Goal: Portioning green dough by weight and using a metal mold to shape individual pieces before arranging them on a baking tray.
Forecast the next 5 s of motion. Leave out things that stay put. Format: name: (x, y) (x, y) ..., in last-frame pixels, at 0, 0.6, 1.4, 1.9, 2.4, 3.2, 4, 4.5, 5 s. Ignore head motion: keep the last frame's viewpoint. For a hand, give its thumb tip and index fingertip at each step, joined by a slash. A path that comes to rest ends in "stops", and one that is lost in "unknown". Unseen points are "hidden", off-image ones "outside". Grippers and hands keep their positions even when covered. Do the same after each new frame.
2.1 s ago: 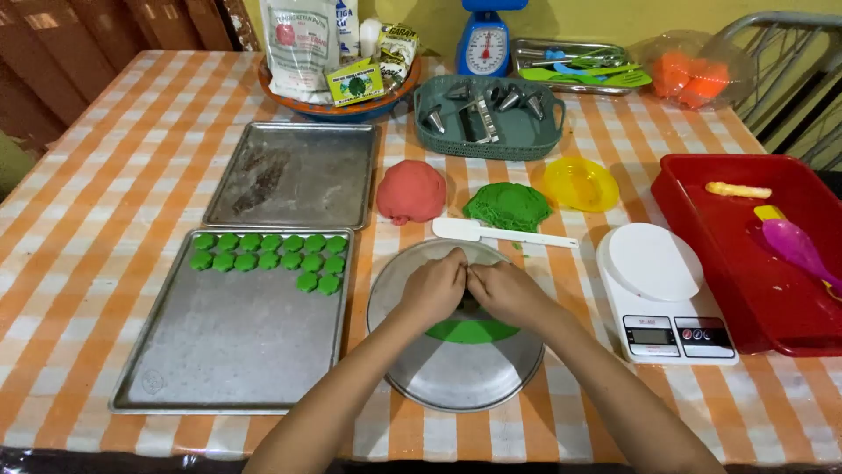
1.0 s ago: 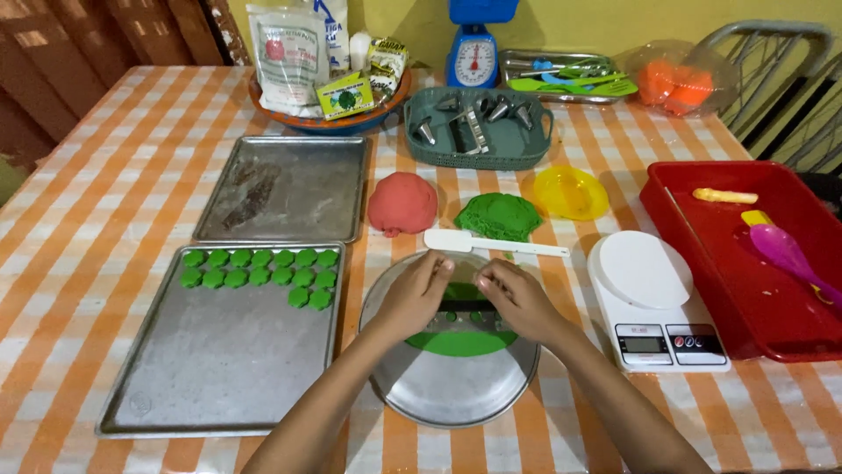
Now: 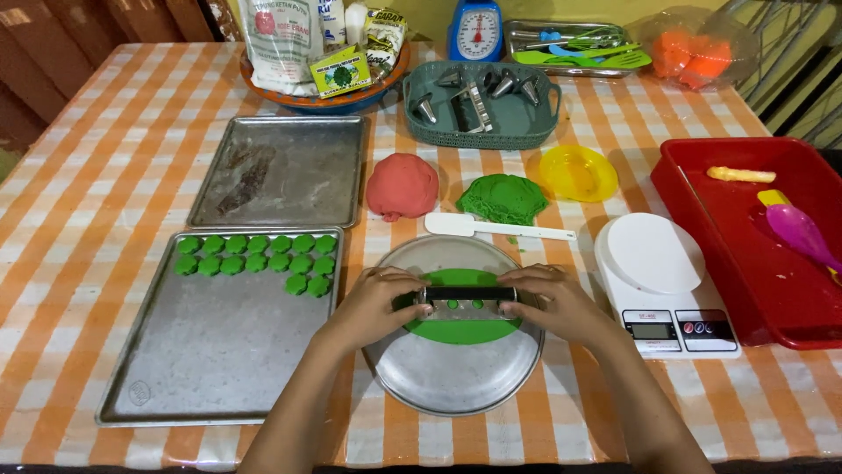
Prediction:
metal mold with black handle: (466, 302) (464, 301) (438, 304) (437, 306) (435, 306) (429, 304) (431, 305) (441, 304) (460, 301)
small green dough scrap: hidden hidden hidden hidden (406, 291) (400, 294) (400, 291) (404, 281) (408, 270)
left hand: (426, 306)/(428, 289) (407, 301)/(406, 287) (409, 305)/(400, 291) (399, 298)/(398, 291) (400, 300)/(402, 289) (407, 301)/(406, 273) (402, 294)/(404, 288) (347, 270)/(358, 253) (409, 271)/(399, 260)
right hand: (505, 304)/(497, 285) (482, 298)/(476, 267) (416, 263)/(433, 282) (415, 261)/(434, 284) (417, 259)/(437, 286) (417, 261)/(438, 287) (412, 265)/(437, 287) (415, 267)/(438, 286) (408, 293)/(401, 255)

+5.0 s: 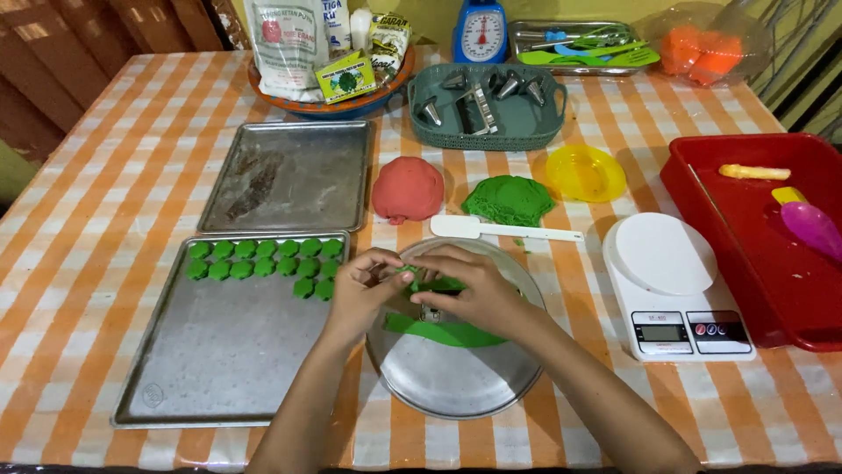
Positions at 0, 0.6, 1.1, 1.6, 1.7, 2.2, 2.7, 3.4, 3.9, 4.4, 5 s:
metal mold with black handle: (445, 311) (445, 311) (445, 311) (453, 312) (449, 316) (443, 313) (469, 312) (463, 316) (465, 317) (462, 316) (458, 323)
round metal plate: (455, 328) (455, 328) (455, 328) (449, 334) (446, 342) (442, 347) stops
flattened green dough sheet: (454, 333) (454, 333) (460, 337) (454, 344) (451, 356) (433, 376) (425, 382) (447, 383) (454, 368) (449, 369) (546, 368)
small green dough scrap: (412, 275) (644, 247) (650, 247) (643, 250) stops
left hand: (413, 276)/(403, 265) (397, 297)/(409, 297) (409, 351)/(405, 331) (425, 383)/(418, 376) (431, 396)/(424, 389) (462, 308)/(465, 304) (474, 280)/(471, 280) stops
right hand: (412, 298)/(404, 260) (644, 245)/(653, 239) (650, 244)/(669, 226) (477, 356)/(491, 328) (453, 378)/(466, 347) (444, 378)/(458, 361) (438, 359)/(445, 362) (453, 376)/(464, 365) (462, 357)/(469, 373) (465, 352)/(468, 356) (547, 375)/(545, 360)

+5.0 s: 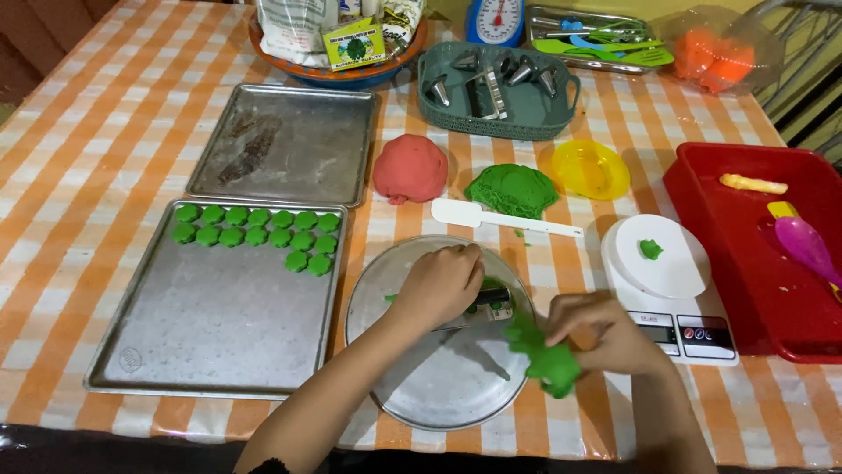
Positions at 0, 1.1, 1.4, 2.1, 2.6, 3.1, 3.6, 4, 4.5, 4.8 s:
flattened green dough sheet: (546, 358) (755, 258) (730, 251) (668, 261) (691, 259) (669, 260) stops
green dough strip: (491, 283) (491, 283) (491, 283) (491, 283) (491, 283) (493, 281) (495, 284) (499, 277) (490, 253) (485, 237)
right hand: (546, 365)/(546, 350) (801, 245)/(799, 241) (736, 246)/(776, 243) (706, 266)/(682, 235) (617, 253)/(633, 227) (514, 302)/(507, 262) (518, 298)/(501, 253) (509, 268)/(488, 226) (492, 284)/(497, 285) (499, 273)/(485, 271)

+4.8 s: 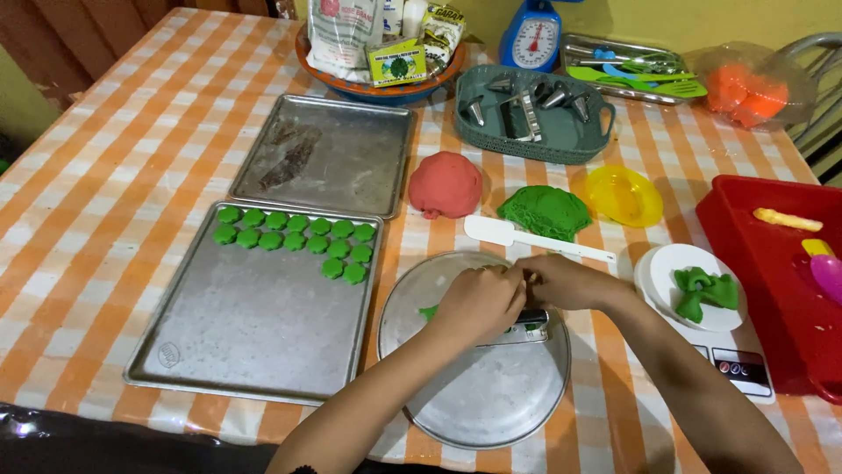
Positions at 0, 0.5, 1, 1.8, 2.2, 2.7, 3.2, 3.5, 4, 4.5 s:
round metal plate: (474, 349) (474, 349) (474, 349) (474, 349) (476, 348) (478, 342) (489, 335) stops
green dough strip: (524, 257) (517, 226) (714, 246) (690, 267) stops
left hand: (520, 285)/(511, 285) (524, 291)/(508, 301) (518, 291)/(502, 303) (529, 295)/(517, 297) (445, 383)/(455, 285) (450, 376)/(452, 275) (464, 338)/(462, 276) (473, 336)/(475, 293) stops
right hand: (531, 294)/(516, 291) (532, 228)/(535, 216) (737, 209)/(750, 203) (652, 291)/(673, 277) (564, 347)/(557, 281) (527, 357)/(523, 289) (529, 349)/(535, 303) stops

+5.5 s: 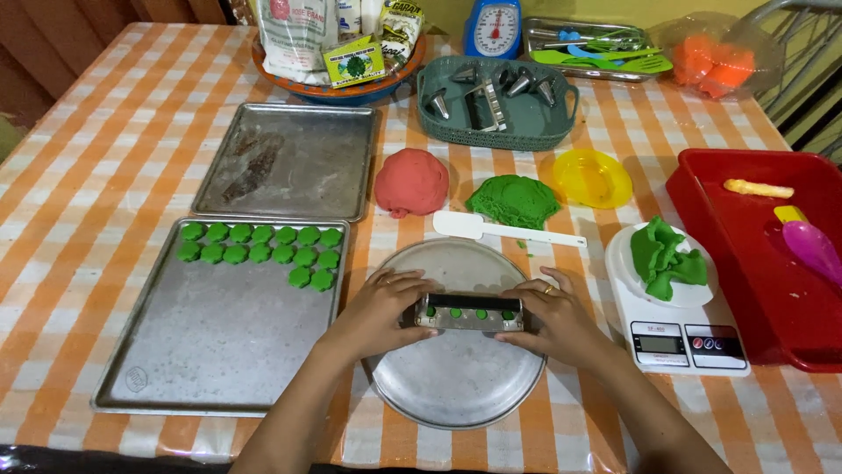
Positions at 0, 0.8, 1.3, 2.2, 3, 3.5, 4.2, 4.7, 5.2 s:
left hand: (434, 335)/(436, 294) (433, 335)/(435, 294) (434, 334)/(433, 294) (433, 335)/(429, 298) (433, 336)/(430, 298) (434, 336)/(430, 299) (434, 334)/(432, 295) (433, 332)/(433, 289) (437, 327)/(438, 275)

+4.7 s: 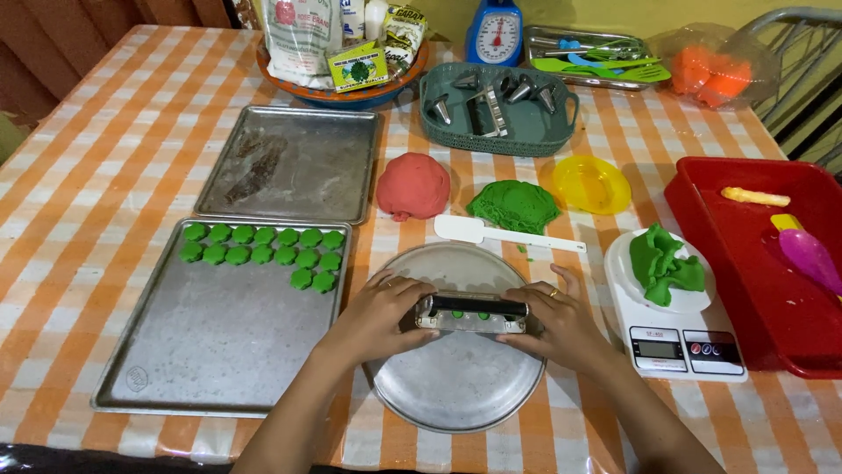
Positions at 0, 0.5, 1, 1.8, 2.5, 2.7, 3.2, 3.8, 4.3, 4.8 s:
metal mold with black handle: (471, 312) (479, 304) (490, 285) (477, 313) (478, 315) (479, 316) (478, 318) (478, 318) (474, 311) (471, 313)
left hand: (433, 334)/(434, 292) (438, 329)/(439, 277) (442, 310)/(433, 273) (463, 325)/(457, 314) (464, 329)/(457, 316) (465, 329)/(457, 317) (461, 332)/(454, 319) (461, 333)/(452, 321) (474, 332)/(479, 318) (472, 329)/(472, 319)
right hand: (498, 336)/(504, 295) (504, 331)/(515, 291) (511, 321)/(528, 284) (495, 337)/(508, 299) (495, 338)/(509, 304) stops

